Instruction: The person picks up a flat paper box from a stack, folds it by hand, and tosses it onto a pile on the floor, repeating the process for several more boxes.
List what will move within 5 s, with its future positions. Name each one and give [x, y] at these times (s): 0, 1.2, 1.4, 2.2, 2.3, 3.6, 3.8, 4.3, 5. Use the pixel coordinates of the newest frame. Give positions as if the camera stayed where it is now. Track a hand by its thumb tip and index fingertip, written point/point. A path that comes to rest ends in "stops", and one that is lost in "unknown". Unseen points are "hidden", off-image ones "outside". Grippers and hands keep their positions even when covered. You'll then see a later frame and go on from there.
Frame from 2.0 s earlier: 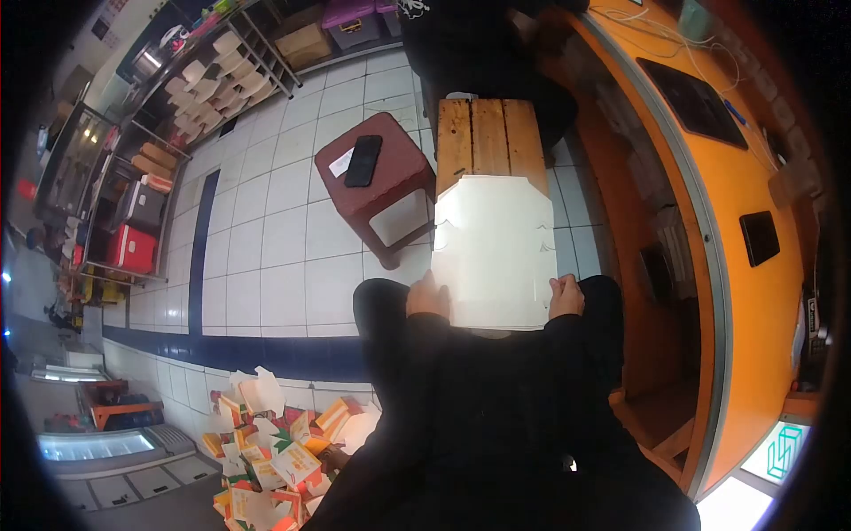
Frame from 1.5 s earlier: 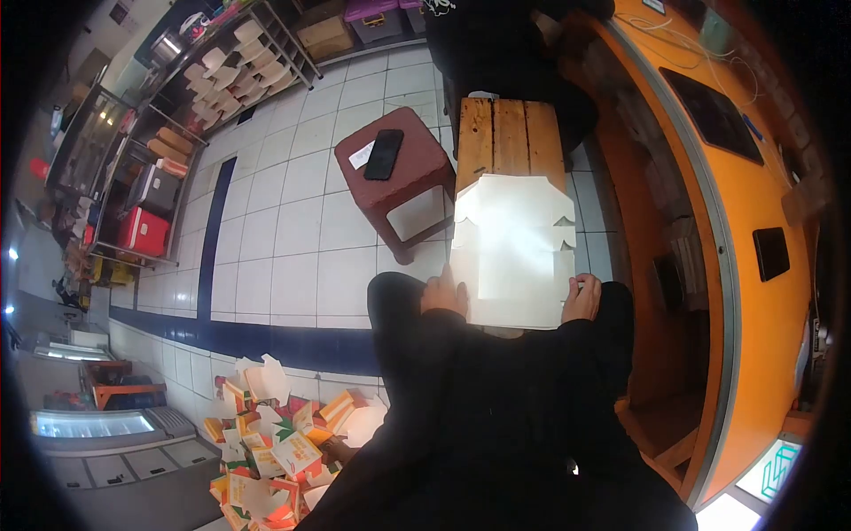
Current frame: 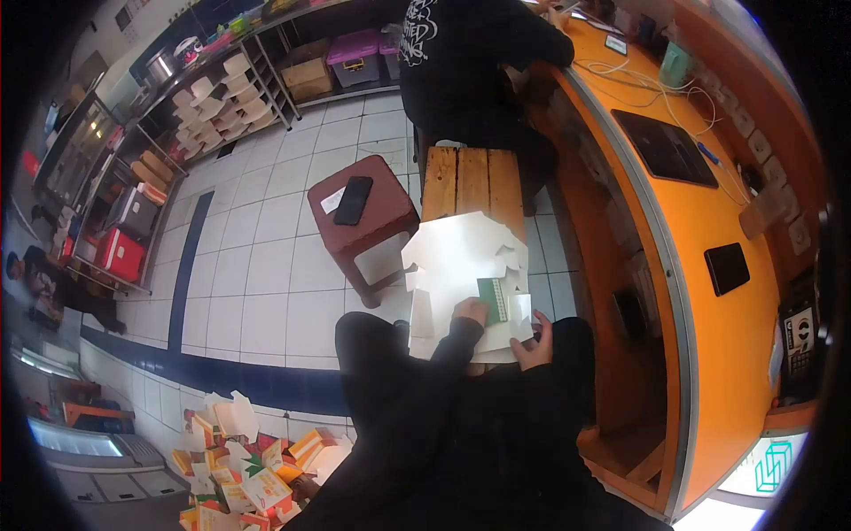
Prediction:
white paper food box with printed flaps: [464, 283] [464, 283] [468, 277] [453, 271] [453, 271] [483, 311] [472, 298] [465, 296] [452, 308]
left hand: [487, 300]/[482, 299] [419, 303]/[424, 305] [425, 299]/[431, 297] [455, 296]/[451, 291] [457, 299]/[453, 290] [441, 317]/[436, 320] [438, 315]/[431, 317] [456, 314]/[443, 316] [487, 301]/[488, 311]
right hand: [515, 335]/[529, 311] [520, 324]/[521, 317] [519, 323]/[522, 315] [465, 348]/[470, 341] [473, 337]/[482, 339] [443, 327]/[447, 318] [437, 331]/[438, 315] [512, 280]/[517, 280] [493, 305]/[499, 304]

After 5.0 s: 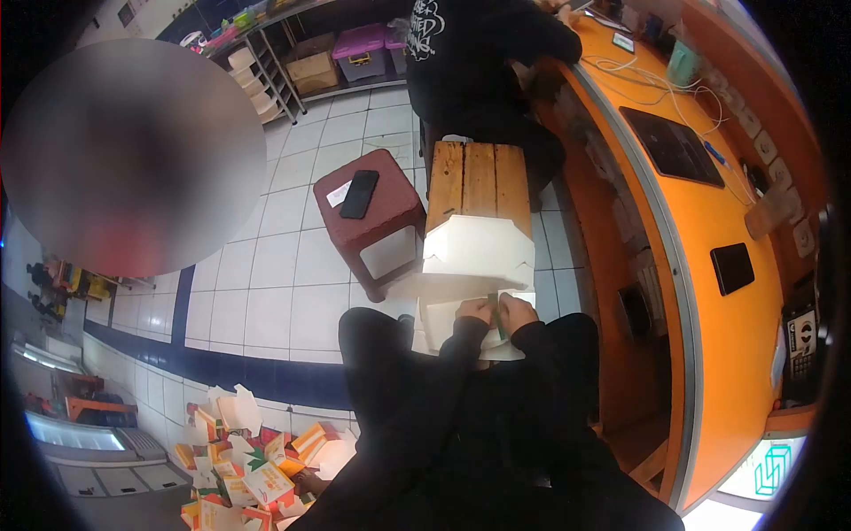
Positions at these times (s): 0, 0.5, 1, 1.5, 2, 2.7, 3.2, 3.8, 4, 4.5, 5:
white paper food box with printed flaps: [459, 303] [458, 307] [167, 408] hidden hidden hidden hidden hidden hidden hidden hidden
white paper food box with printed flaps: [479, 252] [479, 252] [479, 252] [479, 252] [473, 285] [481, 279] [483, 280] [480, 274] [484, 275] [483, 279] [467, 275]
left hand: [493, 296]/[494, 306] [437, 352]/[432, 345] [213, 438]/[203, 438] [345, 356]/[325, 343] [439, 318]/[413, 298] [448, 317]/[440, 293] [480, 316]/[470, 290] [504, 301]/[504, 296] [509, 312]/[509, 303] [458, 299]/[455, 281] [441, 293]/[446, 294]
right hand: [499, 300]/[505, 299] [496, 336]/[502, 332] [479, 331]/[484, 293] [517, 317]/[533, 302] [528, 319]/[537, 311] [516, 316]/[521, 306] [510, 333]/[505, 313] [519, 331]/[525, 323] [516, 328]/[520, 323] [524, 323]/[528, 315] [527, 321]/[529, 313]

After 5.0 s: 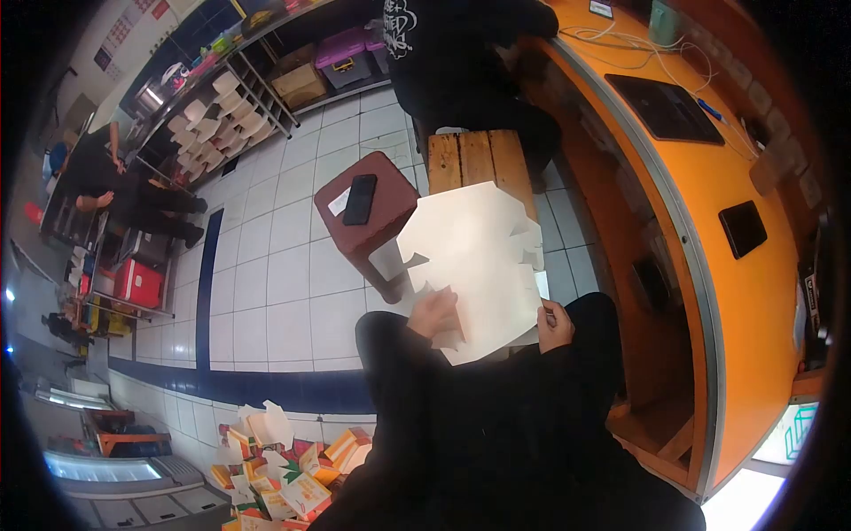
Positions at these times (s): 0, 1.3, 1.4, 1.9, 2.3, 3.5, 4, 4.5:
white paper food box with printed flaps: [471, 268] [477, 269] [474, 275] [484, 280] [499, 289] [477, 293] [481, 296] [475, 299]
left hand: [448, 289]/[455, 289] [458, 297]/[464, 297] [441, 291]/[454, 293] [447, 299]/[446, 305] [465, 311]/[459, 311] [462, 299]/[449, 297] [513, 299]/[508, 306] [510, 290]/[506, 299]
right hand: [541, 307]/[542, 298] [487, 334]/[494, 330] [483, 336]/[490, 329] [473, 329]/[475, 322] [474, 322]/[472, 311] [527, 270]/[533, 269] [522, 284]/[528, 284] [516, 291]/[522, 293]

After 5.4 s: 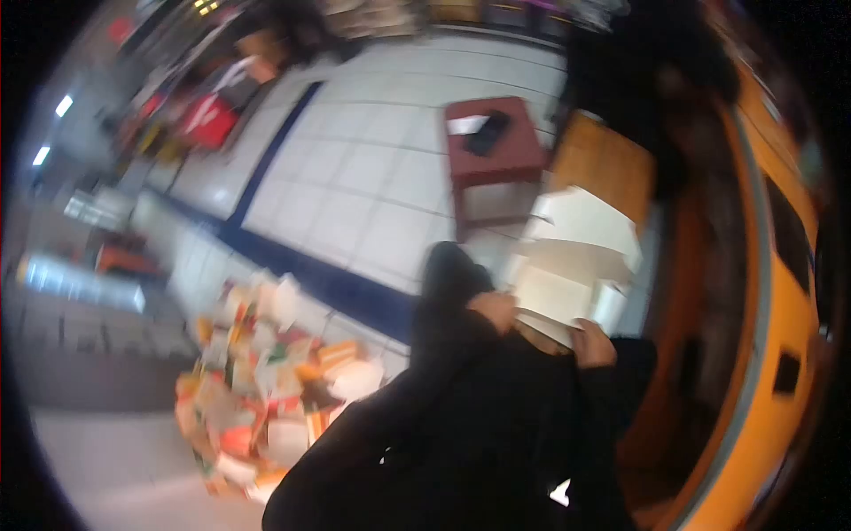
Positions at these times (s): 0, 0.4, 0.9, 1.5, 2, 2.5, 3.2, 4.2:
white paper food box with printed flaps: [558, 284] [139, 340] hidden hidden hidden hidden hidden hidden
white paper food box with printed flaps: [585, 226] [585, 226] [585, 226] [580, 266] [586, 261] [589, 266] [589, 258] [579, 253]
left hand: [517, 308]/[506, 308] [195, 345]/[174, 363] [446, 271]/[431, 250] [528, 285]/[516, 259] [538, 288]/[537, 267] [568, 300]/[571, 277] [598, 290]/[597, 290] [543, 257]/[541, 253]
right hand: [575, 330]/[583, 317] [576, 319]/[594, 290] [599, 319]/[618, 310] [604, 321]/[626, 306] [612, 315]/[619, 306] [595, 330]/[597, 304] [606, 331]/[614, 326] [610, 320]/[614, 315]

